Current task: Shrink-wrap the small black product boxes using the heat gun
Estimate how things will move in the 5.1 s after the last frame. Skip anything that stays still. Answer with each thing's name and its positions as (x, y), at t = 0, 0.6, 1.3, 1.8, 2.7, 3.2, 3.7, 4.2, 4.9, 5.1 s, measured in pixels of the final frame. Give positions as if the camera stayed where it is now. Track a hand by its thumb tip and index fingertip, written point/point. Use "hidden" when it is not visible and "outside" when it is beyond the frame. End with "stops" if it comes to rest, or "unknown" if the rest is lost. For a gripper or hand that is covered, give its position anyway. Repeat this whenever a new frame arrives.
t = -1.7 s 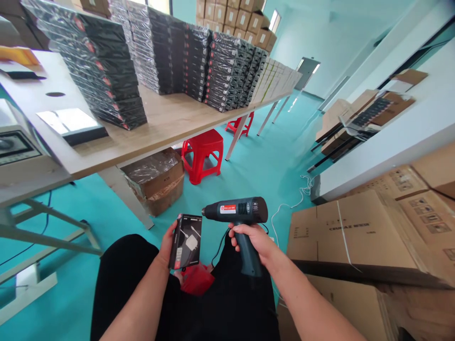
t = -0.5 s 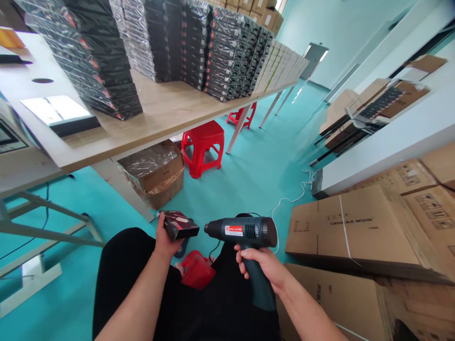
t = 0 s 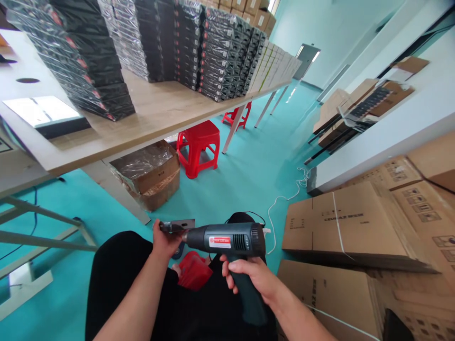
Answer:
dark teal heat gun: (231, 240) (257, 237) (251, 246) (252, 257) (258, 256) (260, 242) (262, 235) (259, 237) (253, 231) (250, 231)
small black product box: (176, 226) (180, 226) (180, 229) (182, 230) (183, 233) (191, 242) (190, 238) (196, 232) (197, 233) (193, 234)
left hand: (163, 220)/(174, 219) (169, 226)/(174, 217) (170, 227)/(174, 218) (171, 227)/(177, 220) (173, 228)/(180, 221) (181, 231)/(187, 227) (186, 235)/(190, 227) stops
right hand: (233, 260)/(225, 256) (260, 258)/(249, 254) (255, 274)/(244, 267) (256, 280)/(245, 273) (262, 281)/(250, 272) (260, 268)/(248, 261) (264, 258)/(253, 252) (264, 260)/(255, 256) (255, 254)/(247, 251) (255, 252)/(248, 249)

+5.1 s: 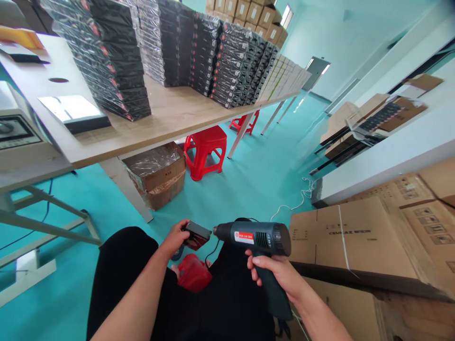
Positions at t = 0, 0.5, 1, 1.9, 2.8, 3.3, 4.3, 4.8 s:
dark teal heat gun: (255, 237) (243, 261) (266, 249) (268, 236) (245, 231) (238, 231) (262, 232) (259, 230)
small black product box: (196, 235) (184, 235) (186, 229) (202, 229) (200, 233) (197, 233) (197, 226) (193, 238)
left hand: (191, 236)/(196, 227) (178, 225)/(184, 220) (182, 218)/(193, 221) (194, 234)/(199, 222) (195, 238)/(200, 229) (195, 237)/(199, 230) (190, 231)/(193, 221) (186, 233)/(189, 228)
right hand: (259, 258)/(251, 254) (257, 291)/(245, 283) (272, 273)/(260, 268) (273, 256)/(263, 253) (248, 258)/(239, 253) (243, 259)/(234, 254) (267, 252)/(258, 250) (259, 253)/(250, 248)

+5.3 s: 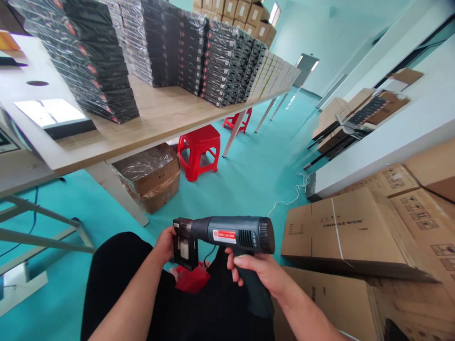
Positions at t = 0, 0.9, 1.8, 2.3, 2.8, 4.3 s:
dark teal heat gun: (235, 233) (241, 264) (248, 254) (221, 229) (219, 247) (222, 239)
small black product box: (185, 243) (179, 235) (173, 235) (181, 242) (182, 234) (172, 230)
left hand: (180, 234)/(182, 232) (171, 228)/(176, 224) (168, 218)/(186, 220) (175, 221)/(189, 222) (174, 221)/(187, 220) (162, 222)/(170, 225)
right hand: (241, 257)/(232, 252) (248, 297)/(237, 291) (257, 279)/(246, 274) (232, 257)/(224, 254) (234, 270)/(227, 268) (224, 260)/(217, 255)

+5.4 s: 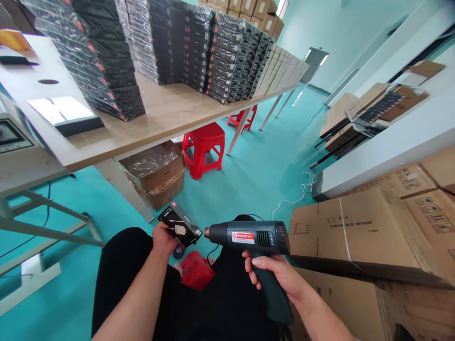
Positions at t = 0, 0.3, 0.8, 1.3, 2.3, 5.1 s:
dark teal heat gun: (252, 237) (244, 238) (240, 229) (228, 233) (254, 226) (214, 250)
small black product box: (180, 224) (179, 226) (197, 226) (187, 226) (195, 224) hidden
left hand: (170, 226)/(174, 218) (171, 226)/(176, 218) (189, 230)/(195, 222) (189, 231)/(195, 223) (187, 229)/(191, 219) unknown
right hand: (256, 260)/(246, 255) (250, 261)/(241, 257) (238, 254)/(230, 250) (234, 256)/(228, 252) (256, 244)/(248, 242) (233, 273)/(229, 273)

